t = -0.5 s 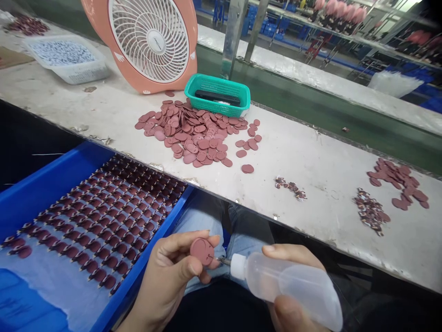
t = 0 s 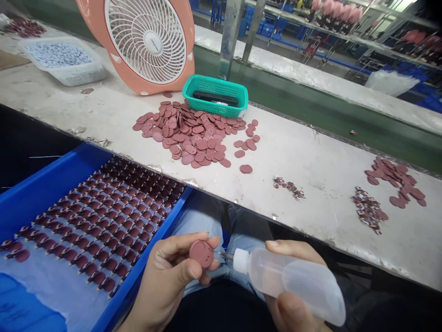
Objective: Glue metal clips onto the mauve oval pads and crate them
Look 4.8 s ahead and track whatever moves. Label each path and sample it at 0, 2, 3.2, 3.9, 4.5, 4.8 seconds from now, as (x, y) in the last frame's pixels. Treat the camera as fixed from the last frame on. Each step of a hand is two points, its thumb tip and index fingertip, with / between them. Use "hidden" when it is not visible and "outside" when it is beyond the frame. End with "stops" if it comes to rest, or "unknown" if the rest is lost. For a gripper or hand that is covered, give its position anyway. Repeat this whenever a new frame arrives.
translucent glue bottle with needle tip: (293, 281) (247, 184) stops
mauve oval pad: (201, 254) (200, 227) (216, 253) (219, 259) (222, 262) (221, 262)
small metal clip: hidden hidden (223, 251) (224, 270) (233, 275) (229, 274)
left hand: (206, 262)/(203, 237) (207, 226)/(199, 214) (218, 245)/(222, 252) (219, 248)/(228, 259) (221, 256)/(227, 260) (217, 255)/(226, 261)
right hand: (280, 302)/(271, 246) (316, 193)/(308, 184) (229, 256)/(218, 257) (230, 275)/(220, 275) (232, 279)/(220, 275) (228, 278)/(217, 275)

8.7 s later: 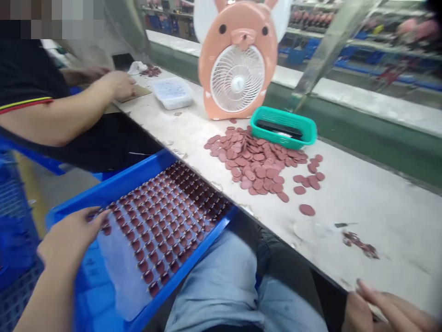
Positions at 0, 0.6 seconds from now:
left hand: (119, 206)/(108, 206) (247, 210)/(251, 194)
right hand: (344, 279)/(379, 279) (305, 232)/(311, 222)

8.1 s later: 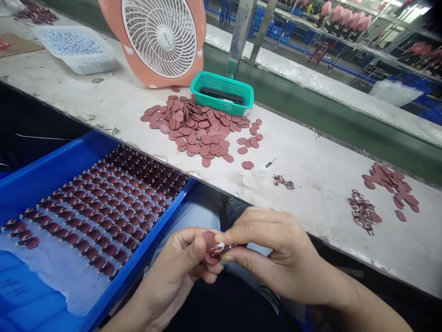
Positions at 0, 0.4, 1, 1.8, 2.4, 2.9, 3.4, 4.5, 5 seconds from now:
mauve oval pad: (210, 246) (209, 241) (214, 268) (219, 288) (234, 262) (222, 245) (220, 248) (202, 231) (172, 211)
small metal clip: (219, 248) (218, 244) (230, 298) (233, 309) (246, 279) (230, 257) (227, 260) (206, 232) (165, 220)
left hand: (211, 234)/(218, 248) (211, 230)/(218, 246) (226, 277)/(220, 250) (230, 293)/(232, 284) (237, 258)/(240, 260) (228, 241)/(227, 261) (222, 240)/(230, 250) (195, 218)/(216, 231) (182, 222)/(176, 226)
right hand: (225, 255)/(215, 250) (224, 251)/(216, 246) (237, 293)/(214, 280) (244, 311)/(231, 318) (251, 277)/(243, 276) (238, 257)/(229, 255) (234, 265)/(223, 253) (213, 240)/(203, 228) (186, 224)/(175, 215)

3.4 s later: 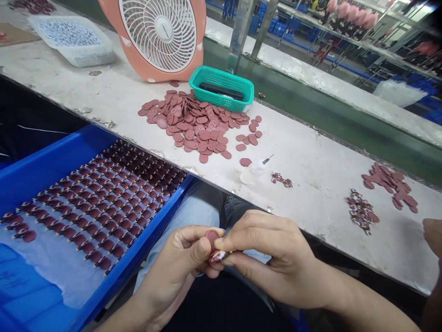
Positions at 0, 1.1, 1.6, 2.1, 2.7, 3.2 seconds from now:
mauve oval pad: (212, 243) (194, 227) (166, 206) outside outside (12, 228)
small metal clip: (218, 255) (199, 227) (158, 214) outside outside (7, 225)
left hand: (214, 236)/(223, 246) (188, 214)/(211, 227) (176, 217)/(170, 221) (38, 234)/(23, 240) (30, 227)/(20, 251) unknown
right hand: (225, 260)/(215, 248) (205, 235)/(196, 223) (180, 219)/(169, 210) (205, 244)/(207, 270) (221, 233)/(215, 248) (311, 191)/(291, 193)

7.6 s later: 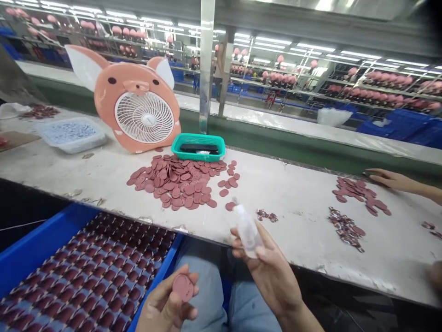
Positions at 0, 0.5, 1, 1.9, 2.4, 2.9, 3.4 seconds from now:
translucent glue bottle with needle tip: (247, 231) (241, 221) stops
mauve oval pad: hidden hidden hidden (213, 301) (210, 302) (213, 324) (211, 300)
small metal clip: hidden hidden (279, 219) (220, 298) (219, 306) outside (218, 308)
right hand: (258, 241)/(245, 225) (249, 222)/(252, 204) (279, 226)/(276, 221) (222, 306)/(214, 297) (221, 309)/(214, 305) outside/(209, 329) (223, 306)/(211, 302)

